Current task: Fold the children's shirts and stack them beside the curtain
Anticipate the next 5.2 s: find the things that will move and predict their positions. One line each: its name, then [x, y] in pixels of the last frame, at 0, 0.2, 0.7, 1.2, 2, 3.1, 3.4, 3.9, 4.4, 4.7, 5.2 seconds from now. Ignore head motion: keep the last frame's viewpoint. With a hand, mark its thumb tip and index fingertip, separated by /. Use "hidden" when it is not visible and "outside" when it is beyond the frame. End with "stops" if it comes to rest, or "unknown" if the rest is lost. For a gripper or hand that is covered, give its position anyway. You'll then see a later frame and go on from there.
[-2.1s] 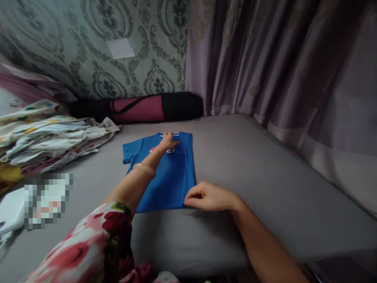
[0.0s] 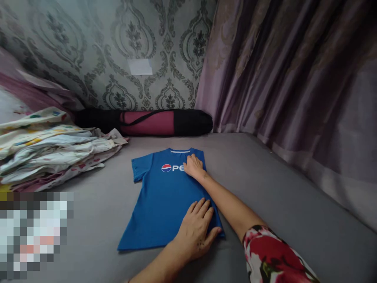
left hand: [221, 231]/[217, 209] [220, 231]/[217, 209] [220, 231]/[216, 210] [221, 231]/[216, 211] [208, 219]/[208, 217] [208, 218]/[209, 216] [209, 219]/[209, 217] [212, 220]/[212, 211] [210, 219]/[210, 209] [196, 205]/[201, 206] [188, 206]/[196, 203]
right hand: [186, 162]/[188, 159] [191, 161]/[188, 161] [189, 158]/[187, 156] [194, 155]/[199, 150] [191, 154]/[191, 154] [195, 160]/[194, 160] [196, 163]/[194, 162] [192, 155]/[194, 151] [191, 156]/[194, 151] [198, 167]/[200, 159] [195, 187]/[200, 175]

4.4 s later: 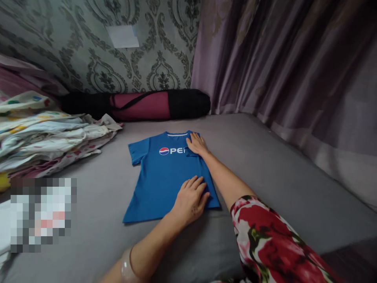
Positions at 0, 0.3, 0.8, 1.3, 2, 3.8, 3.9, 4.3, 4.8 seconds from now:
blue Pepsi T-shirt: [167, 175] [167, 173] [168, 174] [168, 172] [170, 175] [173, 172] [173, 172] [179, 173] [181, 176]
left hand: [208, 194]/[207, 185] [194, 183]/[199, 184] [186, 184]/[194, 181] [179, 180]/[186, 177] [143, 176]/[138, 177] [137, 195]/[134, 200] [136, 198]/[136, 201] [149, 198]/[153, 193] [155, 203]/[160, 200]
right hand: [188, 138]/[192, 133] [196, 149]/[198, 141] [193, 167]/[198, 156] [192, 183]/[194, 168] [186, 160]/[186, 157] [134, 145]/[133, 146] [139, 140]/[137, 141] [164, 136]/[162, 135] unknown

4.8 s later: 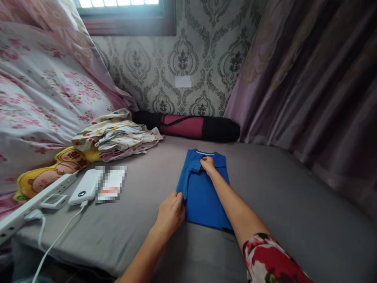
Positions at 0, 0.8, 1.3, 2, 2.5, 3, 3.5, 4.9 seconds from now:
left hand: [179, 205]/[183, 204] [178, 212]/[184, 214] [184, 216]/[187, 216] [183, 210]/[185, 196] [175, 204]/[179, 197] [166, 203]/[174, 195] [167, 202]/[172, 194] [179, 208]/[184, 198]

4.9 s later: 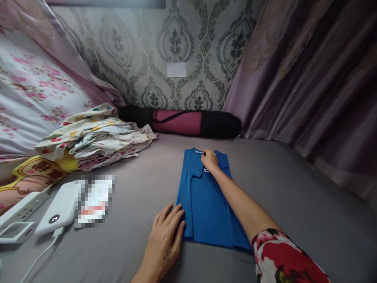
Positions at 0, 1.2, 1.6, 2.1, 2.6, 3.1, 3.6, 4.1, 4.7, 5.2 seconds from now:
left hand: [181, 224]/[186, 211] [181, 225]/[186, 211] [181, 225]/[186, 211] [184, 229]/[186, 211] [186, 230]/[188, 211] [187, 232]/[189, 214] [187, 232]/[189, 214] [191, 240]/[190, 216] [192, 245]/[194, 220] [186, 237]/[194, 228]
right hand: [203, 155]/[202, 153] [182, 157]/[187, 150] [182, 157]/[187, 151] [182, 160]/[186, 154] [208, 163]/[212, 156] [198, 165]/[201, 157] [182, 174]/[186, 164] [203, 185]/[206, 172] [227, 232]/[226, 207] [235, 248]/[228, 234]

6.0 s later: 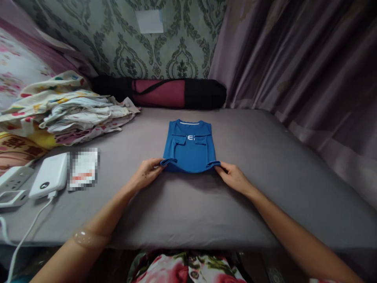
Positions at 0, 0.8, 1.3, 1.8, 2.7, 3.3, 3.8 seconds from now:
left hand: [165, 166]/[170, 164] [164, 156]/[164, 151] [182, 166]/[183, 154] [179, 166]/[179, 153] [182, 163]/[185, 152] [187, 164]/[188, 149] [188, 158]/[183, 144]
right hand: [216, 166]/[209, 165] [214, 163]/[213, 156] [190, 174]/[185, 162] [207, 171]/[202, 158] [195, 169]/[186, 159] [190, 163]/[184, 152] [197, 151]/[199, 142]

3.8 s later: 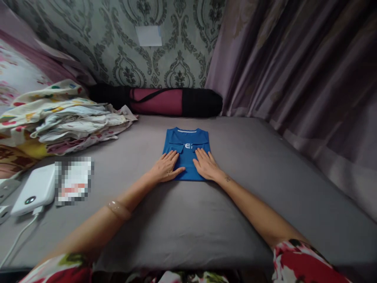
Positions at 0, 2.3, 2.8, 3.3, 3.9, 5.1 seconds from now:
blue Pepsi T-shirt: [187, 154] [189, 158] [189, 158] [188, 155] [187, 154] [189, 172]
left hand: [185, 168]/[180, 152] [166, 241]/[176, 241] [170, 181]/[172, 176] [165, 176]/[169, 174] [162, 174]/[172, 168] [157, 185]/[161, 184]

